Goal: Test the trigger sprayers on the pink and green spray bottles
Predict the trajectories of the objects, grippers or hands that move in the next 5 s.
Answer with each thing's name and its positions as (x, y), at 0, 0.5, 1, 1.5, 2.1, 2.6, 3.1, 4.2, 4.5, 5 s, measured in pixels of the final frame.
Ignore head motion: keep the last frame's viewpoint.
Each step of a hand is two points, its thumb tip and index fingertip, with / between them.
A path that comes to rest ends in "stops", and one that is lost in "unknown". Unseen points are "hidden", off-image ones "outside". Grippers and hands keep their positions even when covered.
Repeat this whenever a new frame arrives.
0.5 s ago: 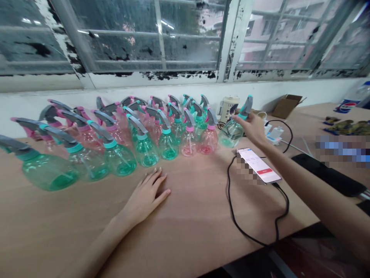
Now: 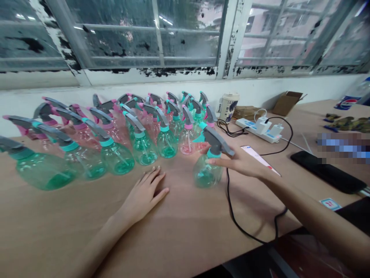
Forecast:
pale green spray bottle: (210, 164) (210, 170) (210, 172) (204, 169) (200, 164) stops
right hand: (209, 161)/(203, 153) (203, 165)/(200, 159) (199, 165)/(192, 153) (197, 158)/(186, 150) (194, 153)/(181, 144) (194, 154)/(182, 147) (195, 153)/(193, 155) (187, 149)/(192, 150) (187, 150)/(183, 142) (186, 148)/(193, 150)

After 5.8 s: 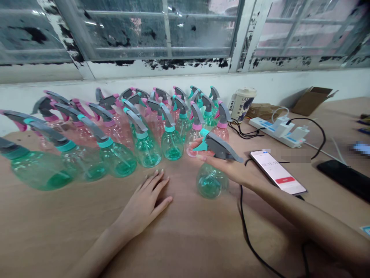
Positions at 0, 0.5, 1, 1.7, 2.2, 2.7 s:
right hand: (196, 159)/(193, 146) (197, 157)/(199, 155) (197, 158)/(191, 147) (197, 157)/(193, 148) (196, 158)/(193, 150) (197, 156)/(196, 152)

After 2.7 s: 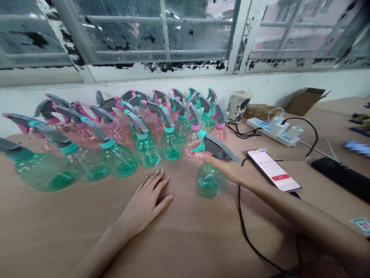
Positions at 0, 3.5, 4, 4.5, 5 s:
pale green spray bottle: (211, 172) (236, 137) stops
green spray bottle: (39, 168) hidden (74, 231) (195, 214) (186, 194)
right hand: (196, 155)/(195, 151) (133, 187)/(138, 175) (149, 230)/(157, 179) (183, 192)/(188, 161) (187, 177)/(177, 159)

